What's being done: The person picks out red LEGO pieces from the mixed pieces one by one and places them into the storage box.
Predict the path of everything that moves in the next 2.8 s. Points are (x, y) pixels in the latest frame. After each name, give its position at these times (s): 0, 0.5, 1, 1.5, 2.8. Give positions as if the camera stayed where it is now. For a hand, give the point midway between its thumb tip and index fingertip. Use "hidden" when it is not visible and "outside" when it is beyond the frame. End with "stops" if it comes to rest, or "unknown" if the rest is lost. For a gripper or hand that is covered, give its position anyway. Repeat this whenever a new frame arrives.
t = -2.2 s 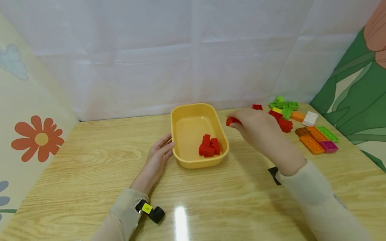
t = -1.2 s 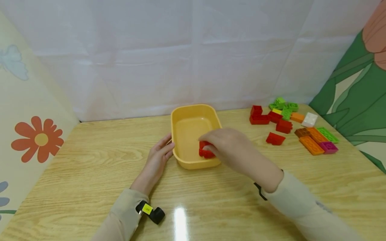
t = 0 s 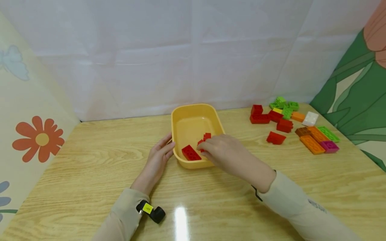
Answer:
right hand: (208, 154) (209, 152) (214, 147) (223, 137) (267, 121)

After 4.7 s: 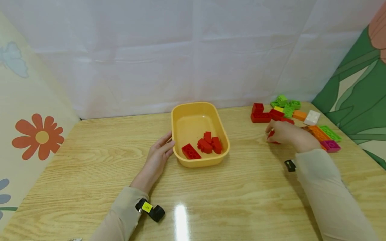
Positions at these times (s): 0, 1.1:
red sloped LEGO brick: (273, 137) (266, 132)

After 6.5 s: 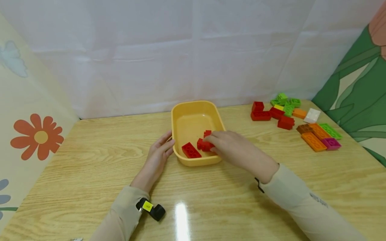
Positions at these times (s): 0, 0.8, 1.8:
right hand: (216, 147) (226, 135) (264, 113)

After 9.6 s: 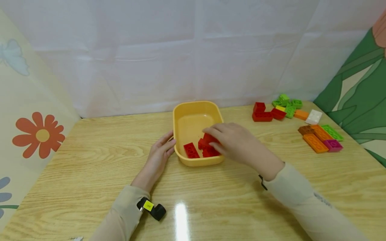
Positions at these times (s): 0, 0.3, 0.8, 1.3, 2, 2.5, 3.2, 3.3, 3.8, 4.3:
chunky red LEGO brick: (210, 139) (206, 144) (204, 146) (205, 147) (204, 148) (204, 147) (207, 149) stops
right hand: (215, 139) (211, 144) (209, 147) (209, 148) (210, 149) (210, 147) (222, 132) (225, 130) (238, 122) (247, 119)

